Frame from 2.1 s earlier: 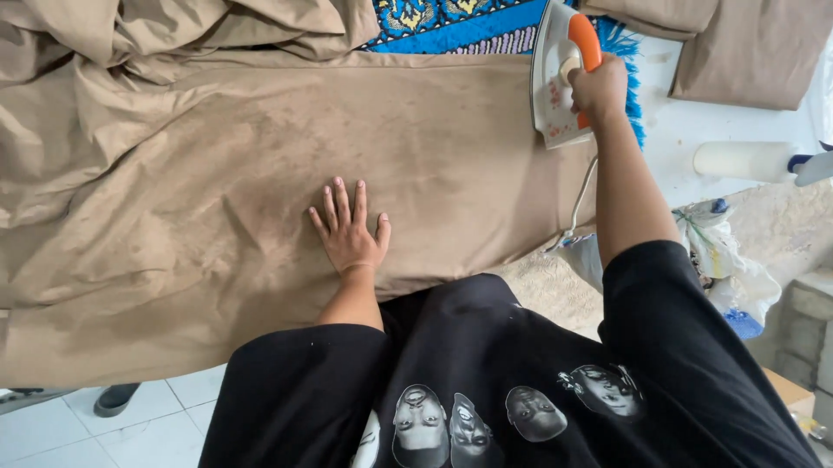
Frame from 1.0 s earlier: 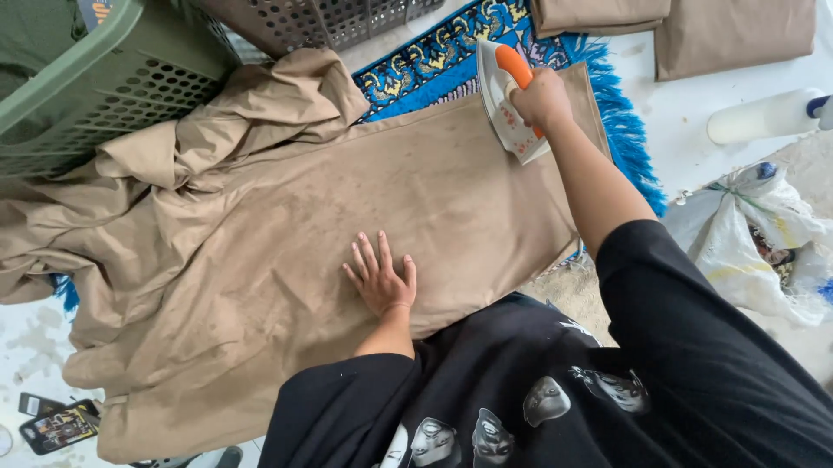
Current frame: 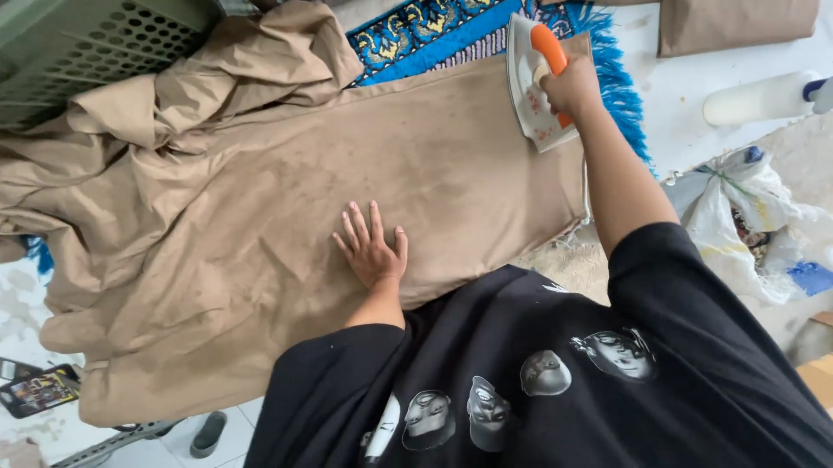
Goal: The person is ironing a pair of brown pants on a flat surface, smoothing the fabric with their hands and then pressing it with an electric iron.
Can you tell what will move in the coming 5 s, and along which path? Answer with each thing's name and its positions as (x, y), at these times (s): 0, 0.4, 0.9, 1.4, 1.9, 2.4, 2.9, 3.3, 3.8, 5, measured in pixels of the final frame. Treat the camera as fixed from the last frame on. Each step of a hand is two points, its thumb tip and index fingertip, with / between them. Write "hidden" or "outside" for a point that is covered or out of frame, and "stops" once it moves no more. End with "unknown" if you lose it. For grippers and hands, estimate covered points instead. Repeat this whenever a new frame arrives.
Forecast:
white electric iron with orange handle: (539, 81) (570, 196) (571, 81) (588, 186) (571, 90) (601, 163) (575, 118) (596, 190) (563, 142) (496, 231)
right hand: (550, 85)/(555, 77) (582, 205)/(591, 212) (585, 83)/(591, 79) (600, 196)/(601, 191) (585, 93)/(584, 91) (614, 165)/(615, 165) (587, 126)/(596, 125) (606, 197)/(614, 203) (571, 158)/(582, 156) (502, 251)/(507, 243)

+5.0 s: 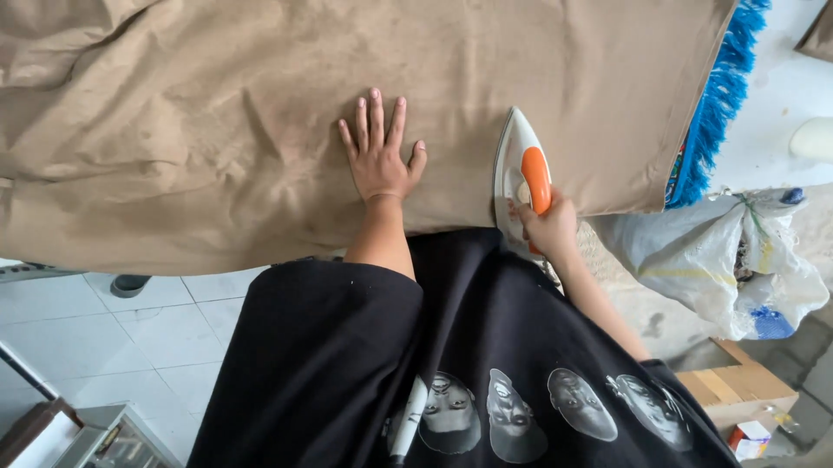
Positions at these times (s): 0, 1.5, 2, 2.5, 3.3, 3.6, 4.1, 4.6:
white electric iron with orange handle: (523, 179) (580, 17) (565, 184) (607, 23) (606, 136) (674, 33) (555, 178) (514, 57)
right hand: (523, 204)/(529, 196) (596, 27)/(601, 28) (573, 199)/(575, 199) (624, 20)/(635, 15) (615, 157)/(621, 157) (706, 33)/(705, 39) (558, 197)/(562, 197) (522, 74)/(528, 72)

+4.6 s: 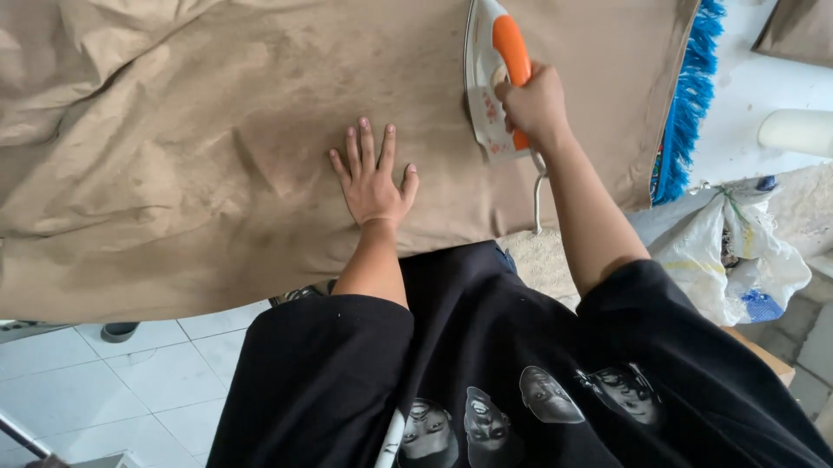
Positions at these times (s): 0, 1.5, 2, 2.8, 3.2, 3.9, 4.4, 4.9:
white electric iron with orange handle: (498, 78) (478, 23) (463, 204) (429, 45) (458, 207) (445, 41) (460, 198) (500, 146)
left hand: (412, 165)/(391, 125) (328, 196)/(293, 156) (328, 196)/(294, 156) (322, 197)/(294, 156) (326, 195)/(291, 154) stops
right hand: (507, 93)/(513, 91) (486, 18)/(492, 11) (471, 223)/(475, 229) (448, 35)/(462, 30) (467, 223)/(467, 236) (456, 48)/(458, 46) (469, 216)/(471, 228) (510, 155)/(512, 165)

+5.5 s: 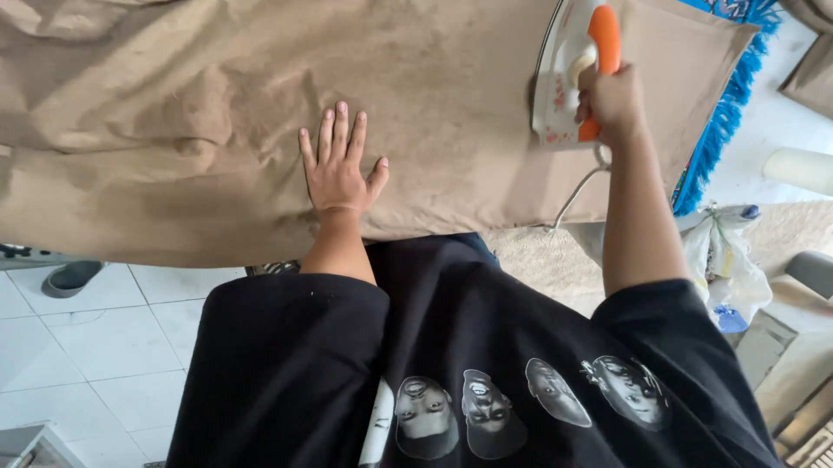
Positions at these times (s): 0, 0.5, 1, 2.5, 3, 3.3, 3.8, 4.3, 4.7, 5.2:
white electric iron with orange handle: (575, 72) (539, 153) (555, 34) (470, 193) (471, 96) (433, 193) (448, 38) (427, 188) (439, 145) (448, 82)
left hand: (383, 160)/(362, 112) (384, 159)/(364, 112) (385, 159)/(365, 111) (382, 159)/(361, 110) (155, 204)/(112, 181) (164, 205)/(109, 182) stops
right hand: (586, 89)/(591, 92) (549, 170)/(555, 178) (576, 27)/(584, 33) (474, 213)/(477, 214) (479, 62)/(488, 79) (437, 198)/(444, 191) (457, 33)/(464, 25) (432, 194)/(439, 186) (442, 149)/(451, 141) (455, 72)/(460, 53)

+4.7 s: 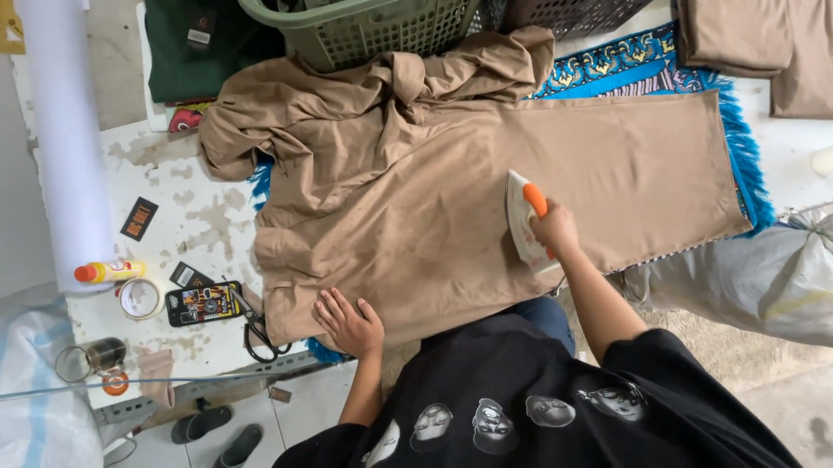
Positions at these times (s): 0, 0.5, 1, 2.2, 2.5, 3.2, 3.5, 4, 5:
white electric iron with orange handle: (531, 220) (524, 179) (504, 246) (481, 178) (481, 210) (472, 169) (482, 256) (459, 175) (519, 166)
right hand: (534, 220)/(538, 216) (528, 171)/(526, 163) (510, 253)/(518, 241) (476, 165)/(489, 167) (484, 188)/(492, 207) (467, 143)/(477, 162) (481, 241)/(493, 259) (456, 150)/(465, 170) (516, 139)/(517, 151)

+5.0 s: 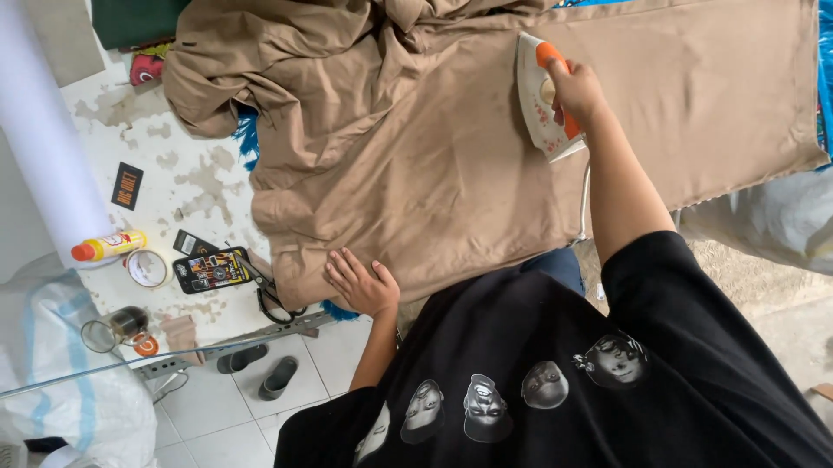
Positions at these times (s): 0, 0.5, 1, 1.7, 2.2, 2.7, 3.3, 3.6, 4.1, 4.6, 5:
white electric iron with orange handle: (547, 97) (498, 130) (465, 168) (507, 131) (533, 164) (568, 201) (620, 196) (658, 183) (525, 215) (737, 143) (662, 137)
left hand: (373, 262)/(342, 247) (373, 262)/(343, 248) (373, 263)/(343, 249) (376, 266)/(344, 250) (376, 265)/(347, 250) (378, 265)/(348, 250) (376, 265)/(348, 251) (455, 279)/(452, 252) (470, 281)/(469, 249) (451, 285)/(469, 248) (463, 295)/(460, 248)
right hand: (545, 63)/(546, 77) (490, 108)/(509, 126) (464, 151)/(479, 164) (506, 99)/(508, 118) (538, 146)/(548, 154) (574, 180)/(569, 198) (635, 170)/(644, 178) (669, 154)/(658, 175) (523, 209)/(541, 208) (767, 104)/(768, 120) (669, 106)/(675, 109)

